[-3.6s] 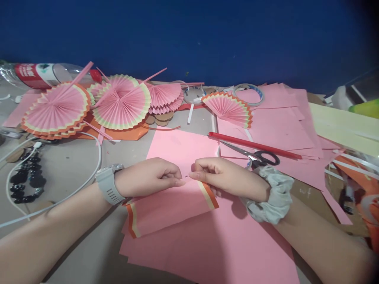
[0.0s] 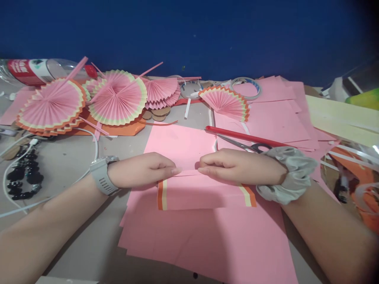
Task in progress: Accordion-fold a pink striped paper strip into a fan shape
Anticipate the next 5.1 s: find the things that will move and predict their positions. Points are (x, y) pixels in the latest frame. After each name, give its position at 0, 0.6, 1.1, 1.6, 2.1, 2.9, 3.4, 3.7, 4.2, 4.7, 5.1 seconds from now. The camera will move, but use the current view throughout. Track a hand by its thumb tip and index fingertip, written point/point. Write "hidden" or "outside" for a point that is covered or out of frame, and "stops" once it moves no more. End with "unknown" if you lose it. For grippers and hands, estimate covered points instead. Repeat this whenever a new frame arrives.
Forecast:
pink paper strip with orange and yellow edges: (204, 190) (201, 204) (206, 201) (207, 203) (208, 201) (203, 201) (212, 206) (202, 186) (198, 179) (194, 172) (193, 174)
left hand: (180, 173)/(159, 174) (182, 171)/(162, 175) (178, 176)/(164, 184) (177, 175)/(166, 185) (179, 174)/(167, 184) (181, 174)/(164, 184) (185, 181)/(174, 190) (177, 164)/(164, 177) (176, 160)/(164, 170) (172, 157)/(168, 164) (169, 157)/(169, 167)
right hand: (200, 170)/(216, 174) (189, 180)/(206, 185) (193, 179)/(210, 184) (187, 175)/(202, 183) (189, 175)/(202, 183) (197, 180)/(208, 186) (187, 181)/(199, 186) (205, 169)/(214, 175) (220, 164)/(236, 169) (219, 157)/(237, 160) (221, 159)/(235, 160)

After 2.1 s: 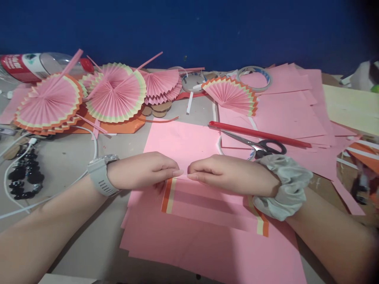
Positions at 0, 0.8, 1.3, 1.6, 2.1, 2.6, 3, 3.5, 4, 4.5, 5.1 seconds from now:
pink paper strip with orange and yellow edges: (212, 203) (207, 202) (216, 209) (205, 187) (202, 180) (197, 172) (196, 174) (198, 173) (192, 189) (192, 197) (190, 202)
left hand: (181, 174)/(169, 184) (183, 174)/(166, 184) (188, 181)/(176, 190) (179, 164)/(165, 177) (177, 160)/(165, 170) (173, 156)/(170, 163) (170, 156)/(171, 166) (172, 158)/(175, 163) (188, 179)/(179, 180) (166, 183)/(161, 190) (163, 188)/(170, 189)
right hand: (191, 175)/(206, 183) (200, 180)/(212, 187) (189, 182)/(203, 186) (209, 169)/(219, 174) (226, 163)/(243, 169) (225, 157)/(245, 159) (227, 158)/(242, 159) (229, 156)/(242, 163) (187, 181)/(198, 182) (218, 184)/(209, 187) (222, 183)/(222, 191)

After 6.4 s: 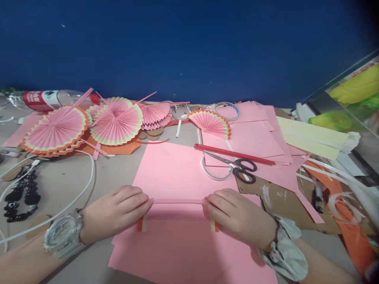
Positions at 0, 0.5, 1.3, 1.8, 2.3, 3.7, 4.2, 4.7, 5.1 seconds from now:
left hand: (137, 204)/(154, 203) (132, 220)/(152, 204) (166, 203)/(164, 202) (164, 206)/(159, 208) (176, 204)/(167, 212) (157, 204)/(156, 213) (173, 202)/(171, 205) (179, 200)/(179, 201) (167, 199)/(174, 203)
right hand: (215, 207)/(207, 209) (230, 218)/(209, 206) (193, 203)/(194, 205) (194, 204)/(197, 207) (187, 204)/(197, 208) (209, 202)/(212, 214) (206, 201)/(208, 207) (191, 198)/(191, 203) (197, 203)/(193, 208)

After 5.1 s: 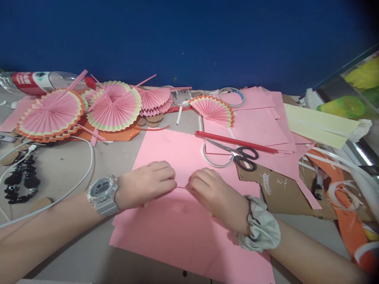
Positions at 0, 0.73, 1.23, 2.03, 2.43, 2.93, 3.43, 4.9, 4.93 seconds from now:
left hand: (167, 185)/(173, 189) (153, 187)/(168, 190) (146, 189)/(164, 188) (143, 207)/(161, 186) (149, 198)/(161, 187) (148, 181)/(154, 182) (147, 178)/(155, 179) (143, 211)/(157, 179) (144, 213)/(156, 179)
right hand: (196, 189)/(192, 194) (202, 195)/(190, 193) (209, 200)/(194, 194) (230, 208)/(207, 199) (214, 198)/(207, 197) (213, 186)/(212, 190) (220, 186)/(211, 187) (231, 208)/(211, 190) (229, 208)/(211, 189)

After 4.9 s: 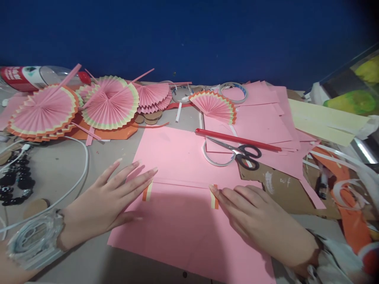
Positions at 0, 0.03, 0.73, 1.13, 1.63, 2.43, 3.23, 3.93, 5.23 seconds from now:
pink paper strip with orange and yellow edges: (181, 193) (181, 193) (179, 188) (177, 185) (177, 182) (176, 182) (175, 183) (175, 186) (177, 179)
left hand: (142, 211)/(156, 179) (143, 213)/(155, 179) (184, 232)/(180, 177) (183, 236)/(180, 178) (183, 234)/(176, 183) (170, 244)/(176, 186) (150, 237)/(159, 182) (157, 173)/(155, 176) (172, 217)/(173, 172)
right hand: (232, 208)/(212, 189) (230, 208)/(212, 189) (181, 213)/(185, 181) (181, 217)/(181, 180) (177, 213)/(179, 176) (180, 216)/(179, 174) (203, 198)/(196, 171) (199, 170)/(201, 174) (188, 198)/(185, 170)

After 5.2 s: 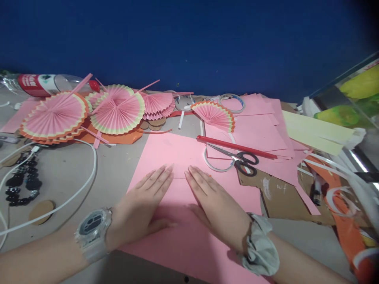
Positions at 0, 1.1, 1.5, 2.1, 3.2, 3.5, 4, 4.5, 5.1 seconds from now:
pink paper strip with orange and yellow edges: (179, 184) (179, 196) (179, 201) (180, 202) (178, 197) (177, 198) (182, 201) (184, 194) (182, 179)
left hand: (174, 221)/(176, 177) (164, 180)/(162, 182) (164, 190)/(169, 190) (164, 189)/(157, 197) (158, 173)/(145, 185) (160, 178)/(155, 180) (159, 175)/(154, 184) (160, 177)/(157, 178) (160, 175)/(159, 172)
right hand: (189, 203)/(186, 176) (196, 183)/(198, 181) (194, 194)/(191, 182) (200, 188)/(200, 194) (203, 189)/(204, 187) (206, 189)/(200, 184) (205, 178)/(209, 189) (209, 174)/(210, 178) (207, 173)/(204, 162)

